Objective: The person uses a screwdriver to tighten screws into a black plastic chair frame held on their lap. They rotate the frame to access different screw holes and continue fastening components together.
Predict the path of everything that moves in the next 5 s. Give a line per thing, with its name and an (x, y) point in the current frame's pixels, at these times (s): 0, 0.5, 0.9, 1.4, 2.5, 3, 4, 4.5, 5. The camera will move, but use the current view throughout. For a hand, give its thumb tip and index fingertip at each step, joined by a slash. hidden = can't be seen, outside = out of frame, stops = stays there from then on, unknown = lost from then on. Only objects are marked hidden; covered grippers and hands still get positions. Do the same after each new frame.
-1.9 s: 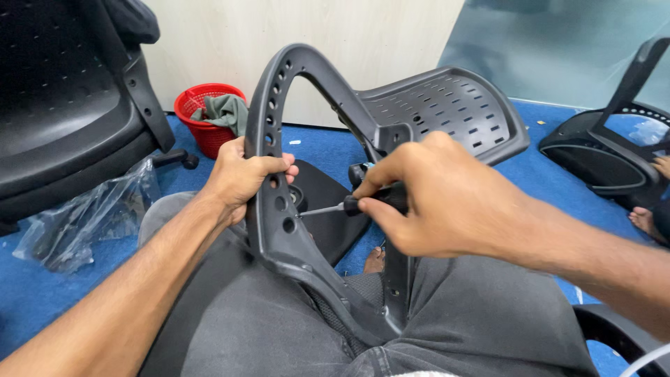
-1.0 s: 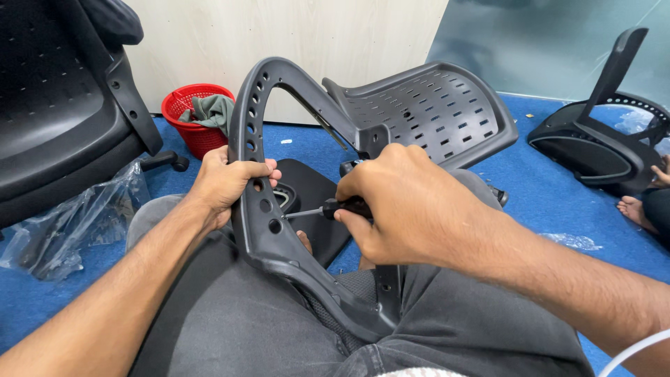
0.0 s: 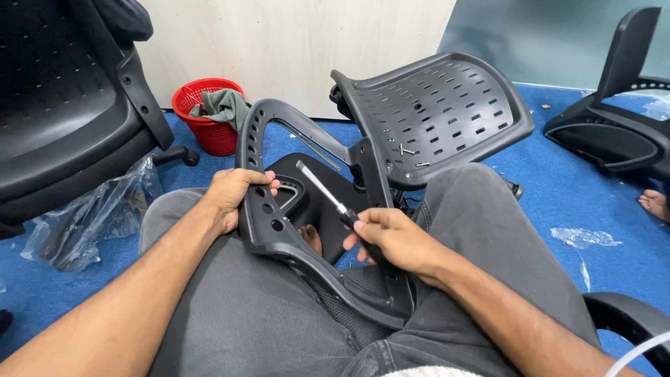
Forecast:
black plastic chair armrest frame: (268, 215) (270, 215) (267, 216) (263, 218) (277, 204) (278, 206) (277, 202) stops
black-handled screwdriver: (347, 215) (313, 217) (314, 219) (315, 212) (409, 127) (408, 125) (383, 124) (318, 172) (324, 161)
left hand: (269, 177)/(272, 175) (269, 177)/(275, 175) (266, 177)/(271, 177) (262, 179)/(264, 181) (274, 171)/(277, 170) (274, 172)/(278, 171) (275, 167)/(278, 167) (268, 151)/(283, 144) (267, 154)/(279, 143)
right hand: (355, 222)/(349, 234) (305, 222)/(320, 246) (304, 221)/(313, 244) (321, 229)/(324, 226) (404, 137)/(416, 133) (405, 136)/(417, 131) (368, 132)/(374, 136) (301, 179)/(303, 187) (306, 167)/(308, 172)

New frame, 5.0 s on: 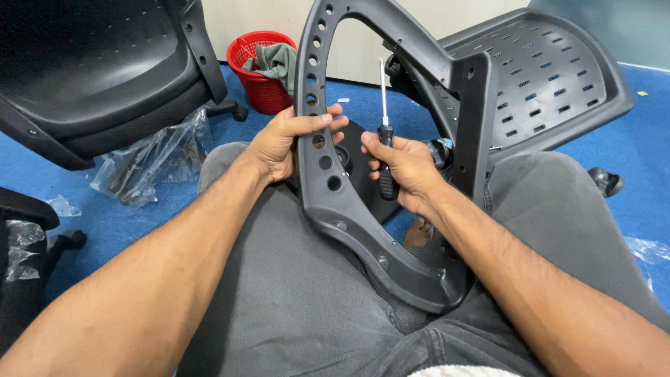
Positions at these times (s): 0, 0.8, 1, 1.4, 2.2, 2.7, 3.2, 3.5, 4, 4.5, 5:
black plastic chair armrest frame: (326, 172) (336, 174) (337, 174) (339, 174) (340, 175) (339, 173) (344, 173) stops
black-handled screwdriver: (385, 133) (366, 63) (366, 58) (357, 60) (366, 69) (382, 74) (393, 75) (395, 79) (386, 92) (385, 94) (399, 81)
small dark screw: hidden hidden hidden (330, 77) (340, 84) (348, 94) (357, 104) (355, 105) (354, 105) (358, 112) (361, 94)
left hand: (326, 118)/(337, 109) (338, 130)/(350, 109) (339, 129)/(349, 104) (342, 130)/(352, 98) (342, 130)/(353, 101) (348, 119)/(354, 107) (357, 109)/(354, 106) (357, 113)/(352, 107) (353, 112)/(357, 109) (356, 113)/(358, 111) (360, 120)/(366, 108)
right hand: (364, 138)/(365, 144) (335, 82)/(351, 70) (338, 77)/(346, 70) (334, 79)/(344, 80) (343, 86)/(351, 89) (356, 87)/(363, 106) (362, 103)/(371, 104) (363, 105)/(370, 107) (356, 105)/(363, 119) (364, 110)/(368, 122) (378, 97)/(380, 110)

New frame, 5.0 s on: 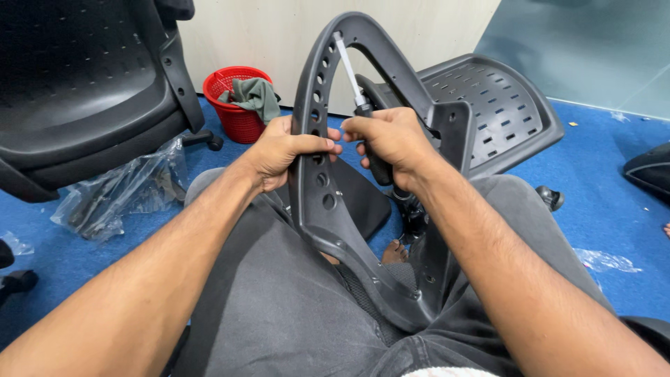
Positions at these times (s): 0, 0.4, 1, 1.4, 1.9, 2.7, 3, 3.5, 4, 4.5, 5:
black-handled screwdriver: (364, 111) (359, 103) (353, 99) (358, 98) (359, 95) (368, 111) (383, 105) (400, 111) (397, 116) (401, 117) (395, 121)
small dark screw: (332, 122) (333, 109) (324, 105) (326, 105) (327, 103) (331, 120) (332, 115) (332, 104) (331, 111) (334, 111) (329, 115)
left hand: (332, 144)/(337, 134) (333, 148)/(342, 133) (329, 149)/(336, 134) (330, 152)/(337, 132) (331, 154)/(341, 120) (328, 154)/(336, 137) (326, 148)/(325, 130) (328, 150)/(328, 132) (329, 150)/(329, 133) (331, 151)/(332, 132) (325, 154)/(324, 136)
right hand: (347, 125)/(349, 135) (338, 106)/(338, 116) (326, 102)/(327, 108) (328, 103)/(331, 111) (330, 99)/(334, 115) (348, 123)/(353, 135) (384, 130)/(380, 119) (416, 116)/(415, 97) (419, 121)/(419, 102) (423, 122)/(421, 102) (418, 125)/(438, 128)

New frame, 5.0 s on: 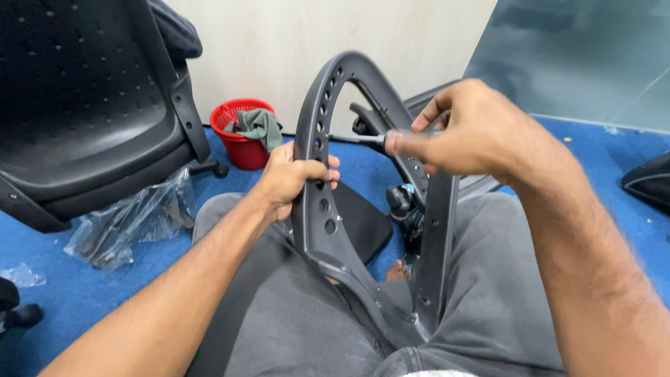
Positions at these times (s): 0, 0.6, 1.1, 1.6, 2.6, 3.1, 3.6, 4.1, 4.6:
black plastic chair armrest frame: (321, 215) (314, 207) (312, 198) (287, 206) (305, 210) (301, 213) (296, 216) (276, 212) (279, 219)
black-handled screwdriver: (389, 140) (401, 152) (420, 137) (388, 134) (427, 103) (406, 124) (383, 146) (390, 142) (387, 180)
small dark screw: (330, 136) (329, 111) (328, 93) (287, 97) (311, 102) (310, 108) (286, 120) (296, 133) (296, 146)
left hand: (327, 171)/(326, 155) (324, 155)/(316, 136) (327, 146)/(316, 124) (293, 150)/(283, 120) (327, 148)/(302, 127) (312, 160)/(288, 123) (290, 164)/(283, 122) (285, 172)/(282, 142) (290, 181)/(292, 151)
right hand: (410, 143)/(429, 145) (409, 177)/(429, 165) (438, 154)/(439, 167) (411, 126)/(407, 163) (462, 120)/(467, 89) (432, 157)/(428, 113) (404, 153)/(398, 164) (420, 169)/(403, 139) (410, 208)/(394, 202)

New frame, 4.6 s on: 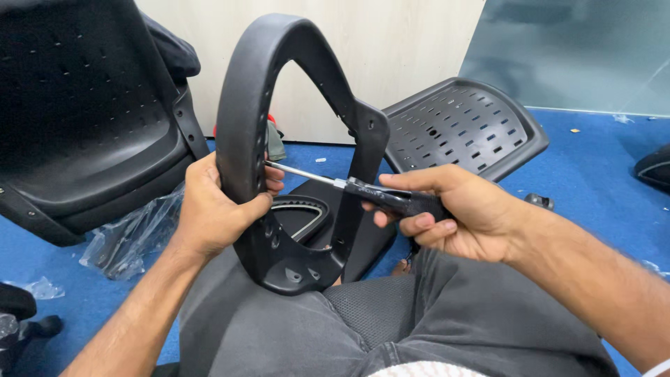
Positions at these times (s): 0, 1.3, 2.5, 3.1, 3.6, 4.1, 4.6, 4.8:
black-handled screwdriver: (356, 187) (355, 197) (359, 201) (357, 199) (360, 172) (359, 191) (356, 190) (357, 199)
left hand: (268, 194)/(267, 165) (269, 203)/(269, 171) (272, 205)/(273, 177) (276, 198)/(273, 175) (275, 196)/(272, 175) (280, 191)/(276, 164) (279, 191)/(273, 170) (275, 190)/(271, 164)
right hand: (378, 213)/(365, 208) (371, 219)/(361, 216) (374, 227)/(367, 220) (378, 219)/(378, 202) (384, 197)/(372, 168) (367, 198)/(361, 203) (368, 202)/(367, 195) (367, 216)/(357, 223)

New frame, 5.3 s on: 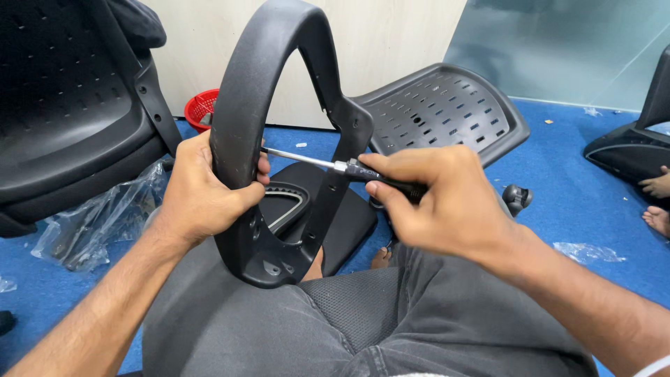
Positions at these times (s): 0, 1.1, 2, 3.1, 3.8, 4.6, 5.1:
black plastic chair armrest frame: (241, 218) (228, 212) (236, 212) (235, 202) (212, 216) (233, 208) (270, 222)
black-handled screwdriver: (356, 169) (353, 223) (446, 135) (405, 121) (351, 185) (336, 192) (347, 176)
left hand: (263, 186)/(263, 156) (202, 171)/(182, 140) (242, 182)/(230, 181) (209, 136)/(236, 161) (141, 149)/(173, 177) (226, 171)/(199, 170) (254, 138)/(260, 155)
right hand: (375, 186)/(364, 168) (380, 226)/(369, 246) (426, 145)/(433, 148) (387, 127)/(391, 134) (327, 192)/(340, 200) (314, 196)/(327, 204) (326, 181)/(336, 190)

